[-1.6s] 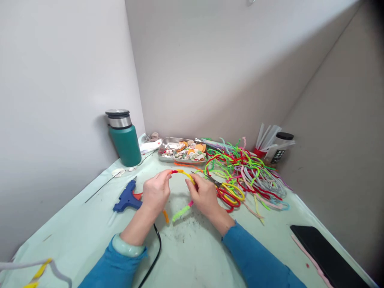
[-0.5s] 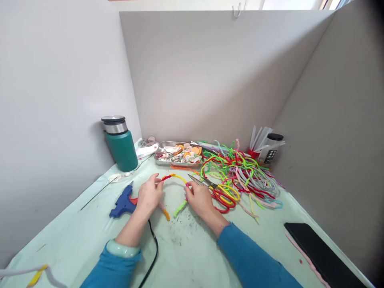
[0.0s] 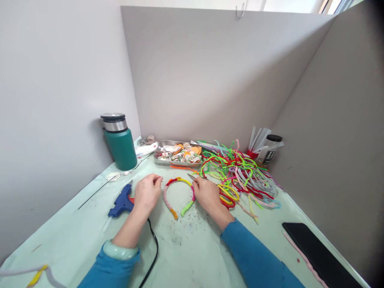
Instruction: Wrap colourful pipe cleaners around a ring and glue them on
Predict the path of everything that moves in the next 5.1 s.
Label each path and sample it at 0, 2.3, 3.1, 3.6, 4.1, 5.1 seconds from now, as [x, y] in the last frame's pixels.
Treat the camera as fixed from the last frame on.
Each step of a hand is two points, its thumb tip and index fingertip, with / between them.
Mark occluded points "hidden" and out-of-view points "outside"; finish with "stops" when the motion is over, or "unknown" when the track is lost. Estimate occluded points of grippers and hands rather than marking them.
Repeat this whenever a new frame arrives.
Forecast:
pipe-cleaner-wrapped headband ring: [181, 180] hidden [181, 183] [181, 183] [181, 183] [183, 210]
short red pipe cleaner: hidden hidden hidden [264, 165] [281, 160] [180, 179]
right hand: [196, 183]/[196, 185] [264, 198]/[259, 197] [262, 172]/[259, 172] [264, 167]/[261, 167] [284, 163]/[280, 161] [186, 177]/[180, 176]

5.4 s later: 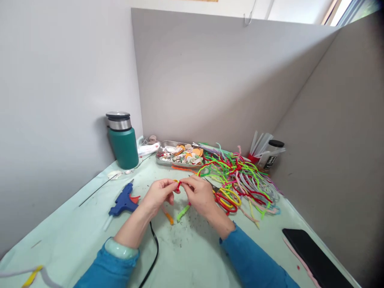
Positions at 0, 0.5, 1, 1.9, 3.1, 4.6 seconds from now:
red-handled cutting pliers: [217, 189] [217, 189] [217, 189] [217, 189] [224, 187] [194, 192]
right hand: [186, 184]/[179, 183] [188, 183]/[182, 182] [185, 184]/[182, 186] [185, 185]/[185, 188] [226, 189]/[226, 185] [193, 199]/[192, 182]

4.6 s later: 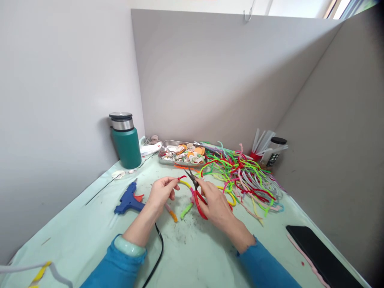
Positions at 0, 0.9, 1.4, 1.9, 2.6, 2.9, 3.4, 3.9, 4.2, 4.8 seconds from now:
short red pipe cleaner: [182, 178] [184, 179] [184, 180] [185, 179] [185, 180] stops
red-handled cutting pliers: [197, 190] [193, 195] [193, 196] [193, 195] [202, 186] [221, 186] stops
left hand: [180, 179]/[178, 183] [184, 185]/[182, 187] [184, 185]/[183, 185] [184, 184]/[182, 185] [185, 184]/[182, 186] [184, 184]/[182, 187] [183, 183]/[181, 186] [182, 186]/[184, 188] [183, 187]/[185, 189] [185, 185]/[183, 188]
right hand: [196, 196]/[194, 180] [194, 200]/[192, 184] [194, 200]/[191, 184] [194, 199]/[191, 184] [202, 190]/[201, 179] [223, 190]/[224, 190] [190, 181]/[188, 184] [189, 184]/[187, 186] [191, 186]/[189, 188] [189, 180]/[187, 180]

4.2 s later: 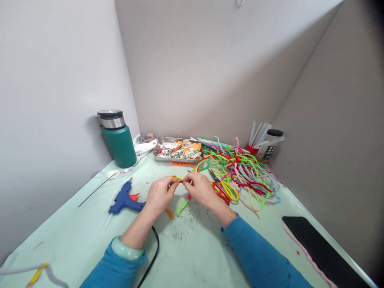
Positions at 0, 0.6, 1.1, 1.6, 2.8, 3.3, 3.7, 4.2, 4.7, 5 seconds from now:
right hand: [186, 182]/[185, 184] [184, 176]/[182, 177] [184, 181]/[181, 183] [185, 178]/[182, 180] [185, 178]/[183, 181] [185, 182]/[185, 185] [181, 178]/[182, 183] [184, 181]/[183, 183] [185, 181]/[186, 184] [182, 179]/[181, 183]

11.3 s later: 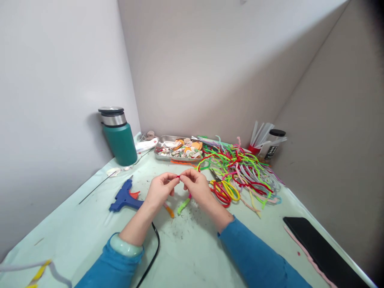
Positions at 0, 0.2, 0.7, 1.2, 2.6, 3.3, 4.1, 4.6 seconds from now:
short red pipe cleaner: [179, 177] [179, 177] [179, 177] [179, 177] [179, 179] [139, 170] [129, 164] [140, 170]
blue hot glue gun: [124, 197] [124, 197] [124, 197] [124, 197] [124, 197] [124, 197] [156, 171] [166, 174]
left hand: [182, 178]/[178, 180] [182, 179]/[179, 181] [180, 177]/[180, 181] [181, 178]/[178, 184] [179, 179]/[180, 183] [140, 170]/[141, 173] [129, 164]/[129, 166] [139, 171]/[141, 173]
right hand: [182, 176]/[182, 178] [183, 177]/[181, 179] [184, 176]/[181, 179] [182, 177]/[182, 180] [183, 179]/[182, 180] [151, 199]/[153, 197] [164, 176]/[158, 185] [163, 181]/[165, 182]

